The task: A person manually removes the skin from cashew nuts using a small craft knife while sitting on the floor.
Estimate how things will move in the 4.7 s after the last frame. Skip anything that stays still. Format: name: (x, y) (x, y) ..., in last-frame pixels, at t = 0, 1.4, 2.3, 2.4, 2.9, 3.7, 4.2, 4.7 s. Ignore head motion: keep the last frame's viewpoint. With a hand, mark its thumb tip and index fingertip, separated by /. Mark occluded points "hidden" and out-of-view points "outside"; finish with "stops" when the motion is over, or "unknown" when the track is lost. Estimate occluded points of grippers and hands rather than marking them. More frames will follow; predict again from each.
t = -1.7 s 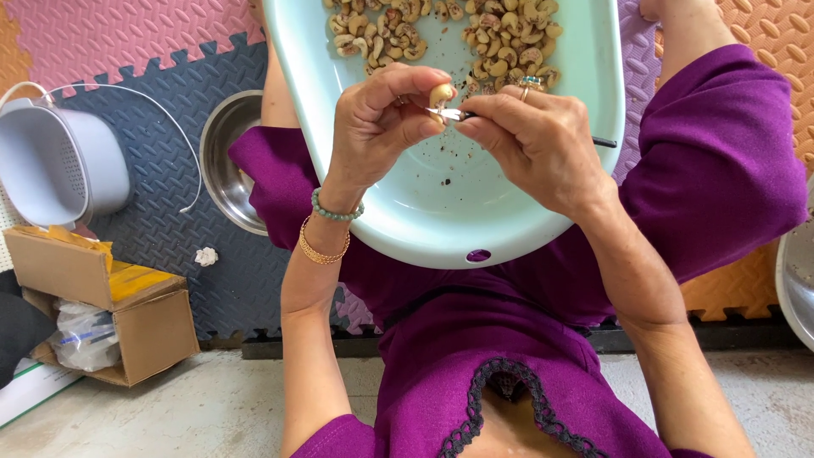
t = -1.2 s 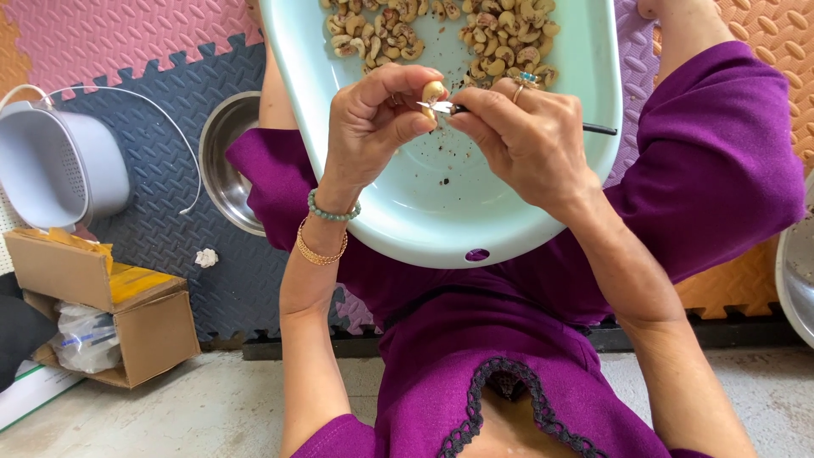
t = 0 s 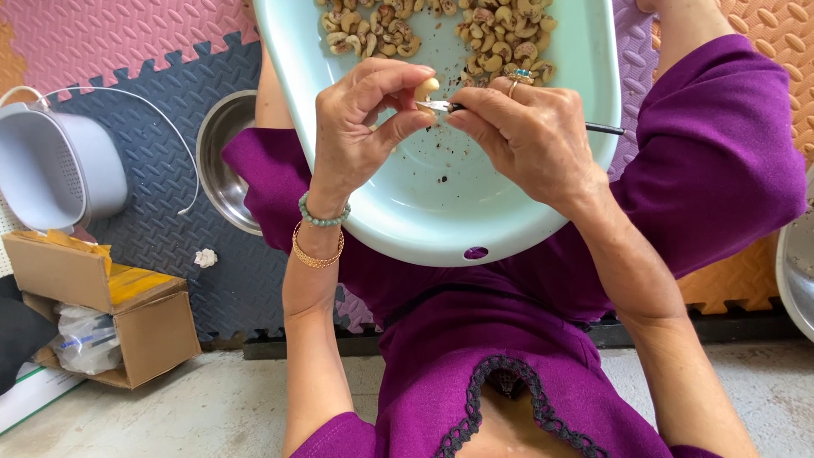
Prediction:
black-handled craft knife: (453, 107) (453, 108) (467, 90) (462, 99) (453, 107) (451, 108) (469, 88) (452, 104)
left hand: (437, 125)/(429, 77) (428, 124)/(423, 70) (423, 119)/(423, 69) (423, 120)/(423, 69) (425, 127)/(406, 77) (427, 128)/(416, 76) (406, 114)/(420, 84) (400, 117)/(414, 75)
right hand: (451, 113)/(458, 100) (453, 116)/(455, 100) (462, 94)/(467, 82) (457, 100)/(463, 90) (452, 115)/(453, 102) (450, 107)/(458, 93) (464, 85)/(469, 66) (448, 105)/(453, 91)

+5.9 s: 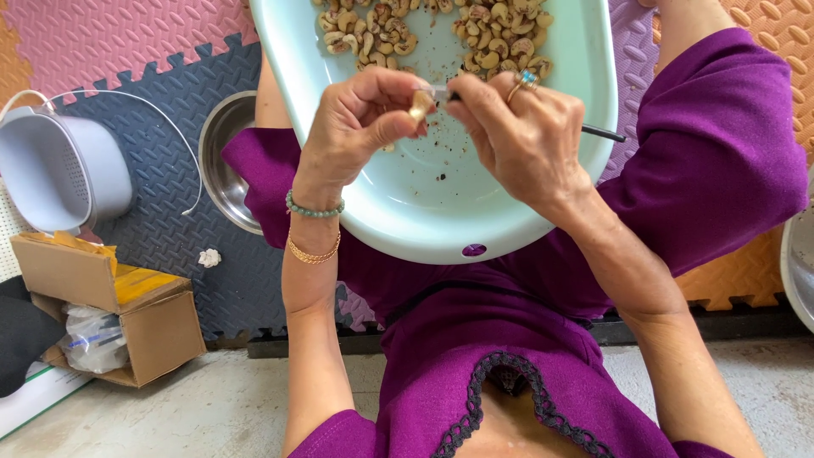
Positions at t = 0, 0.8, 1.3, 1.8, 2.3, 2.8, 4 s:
black-handled craft knife: (453, 95) (464, 75) (462, 74) (465, 74) (470, 74) (463, 85) (458, 93)
left hand: (410, 132)/(422, 89) (216, 145)/(202, 137) (279, 76)/(279, 61) (359, 40)/(365, 39) (372, 47)/(373, 41) (419, 104)/(429, 46) (419, 112)/(413, 57)
right hand: (453, 90)/(461, 81) (455, 77)/(466, 67) (455, 77)/(465, 64) (458, 77)/(466, 63) (460, 76)/(470, 63) (459, 93)/(464, 76) (457, 100)/(458, 84)

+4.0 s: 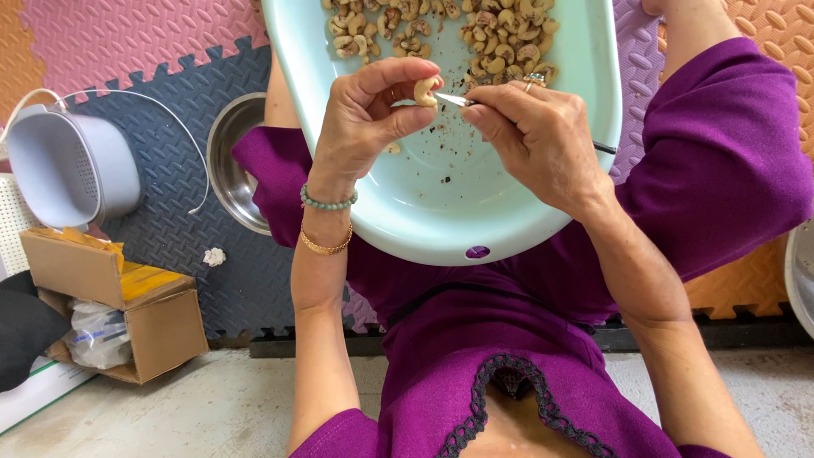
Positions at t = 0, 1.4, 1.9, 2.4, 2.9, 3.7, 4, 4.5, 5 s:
black-handled craft knife: (469, 104) (465, 95) (467, 92) (465, 91) (466, 91) (488, 73) (483, 76) stops
cashew nut: (426, 90) (432, 83) (434, 88) (434, 85) (442, 106) (182, 94) (205, 146) hidden hidden
left hand: (431, 122)/(426, 68) (417, 99)/(424, 68) (421, 101)/(426, 68) (421, 100)/(424, 72) (431, 112)/(437, 88) (178, 118)/(161, 90) (204, 150)/(200, 142) (238, 129)/(242, 117) (314, 106)/(322, 86)
right hand: (468, 111)/(470, 95) (462, 99)/(470, 88) (463, 98)/(471, 87) (463, 93)/(472, 84) (455, 105)/(460, 81) (478, 84)/(481, 77) (471, 88)/(479, 76) stops

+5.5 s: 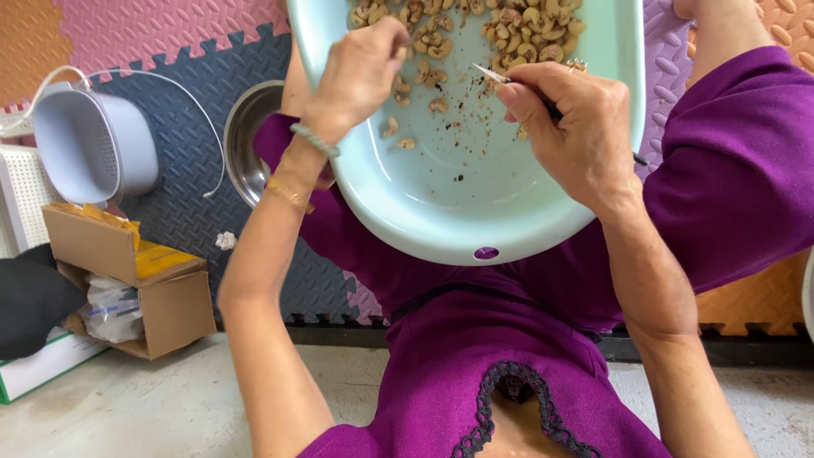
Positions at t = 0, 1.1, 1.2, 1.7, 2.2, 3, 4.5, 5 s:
black-handled craft knife: (506, 80) (513, 97) (514, 97) (495, 113) (489, 120) (483, 109) stops
cashew nut: hidden (473, 100) (468, 99) (461, 101) (460, 106) (452, 103) stops
left hand: (395, 58)/(401, 41) (472, 134)/(464, 73) (466, 135)/(456, 74) (459, 139)/(450, 75) (460, 140)/(447, 78) (448, 141)/(428, 62) (455, 134)/(429, 64) (450, 139)/(431, 65)
right hand: (502, 94)/(508, 78) (509, 102)/(503, 89) (507, 108)/(501, 94) (496, 126)/(493, 104) (490, 130)/(490, 115) (483, 105)/(488, 95) (480, 117)/(481, 99) (473, 116)/(478, 99)

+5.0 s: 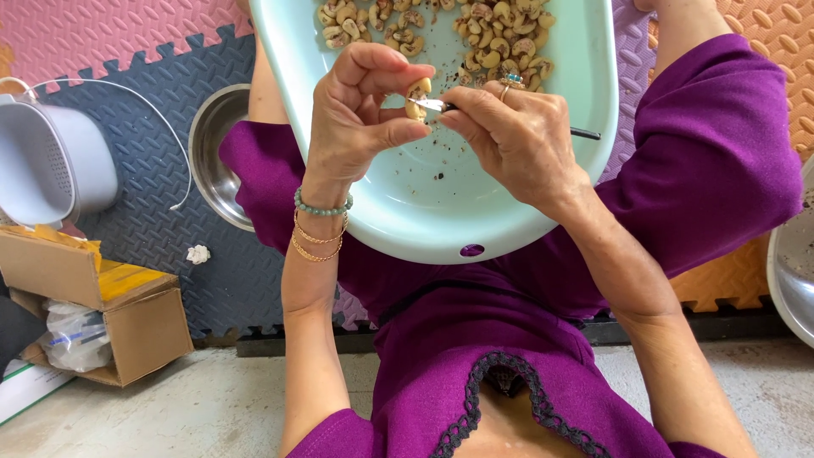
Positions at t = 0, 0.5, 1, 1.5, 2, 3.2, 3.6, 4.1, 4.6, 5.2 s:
black-handled craft knife: (448, 107) (465, 94) (449, 112) (447, 105) (451, 90) (456, 86) (445, 97) (457, 77) (445, 92) (442, 82)
cashew nut: (416, 99) (416, 94) (416, 99) (416, 98) (413, 93) (413, 83) (415, 80) (414, 81) (415, 78) (414, 74)
left hand: (421, 138)/(397, 63) (429, 131)/(397, 58) (428, 135)/(403, 70) (423, 138)/(400, 67) (424, 132)/(402, 66) (426, 118)/(394, 45) (425, 116)/(396, 53) (427, 120)/(400, 57) (425, 116)/(397, 61) (424, 113)/(394, 60)
right hand: (443, 114)/(447, 97) (458, 98)/(459, 79) (449, 119)/(450, 101) (445, 105)/(452, 94) (450, 87)/(457, 78) (450, 92)/(458, 82) (442, 101)/(452, 89) (454, 80)/(464, 73) (442, 95)/(453, 89) (439, 80)/(453, 73)

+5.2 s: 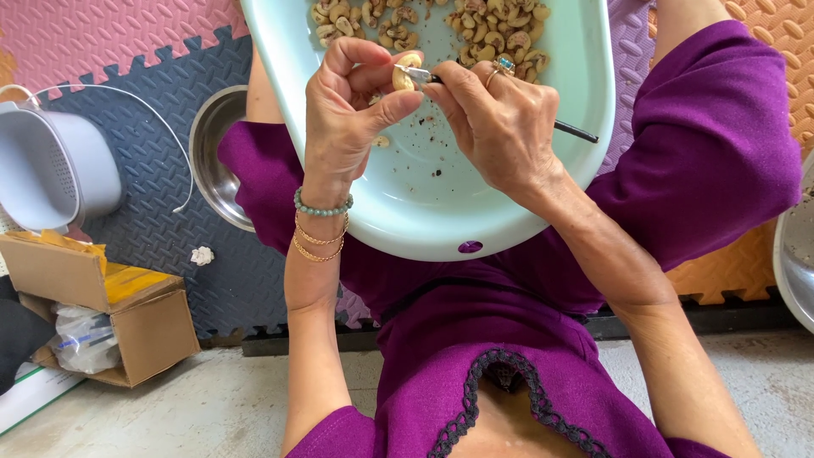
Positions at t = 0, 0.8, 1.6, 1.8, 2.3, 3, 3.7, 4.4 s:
black-handled craft knife: (434, 79) (430, 71) (427, 64) (443, 56) (433, 75) (440, 95) (437, 101) (447, 86)
cashew nut: (404, 71) (401, 62) (400, 65) (401, 64) (401, 68) (405, 86) (408, 90) (411, 92)
left hand: (416, 110)/(384, 58) (409, 97)/(379, 55) (407, 100)/(382, 74) (406, 98)/(377, 46) (411, 102)/(378, 45) (417, 124)/(406, 59) (421, 127)/(414, 67) (412, 123)/(409, 62)
right hand: (431, 76)/(444, 69) (426, 73)/(436, 61) (428, 59)/(440, 48) (438, 60)/(444, 43) (429, 74)/(440, 63) (433, 103)/(438, 91) (436, 97)/(442, 92) (442, 92)/(448, 80)

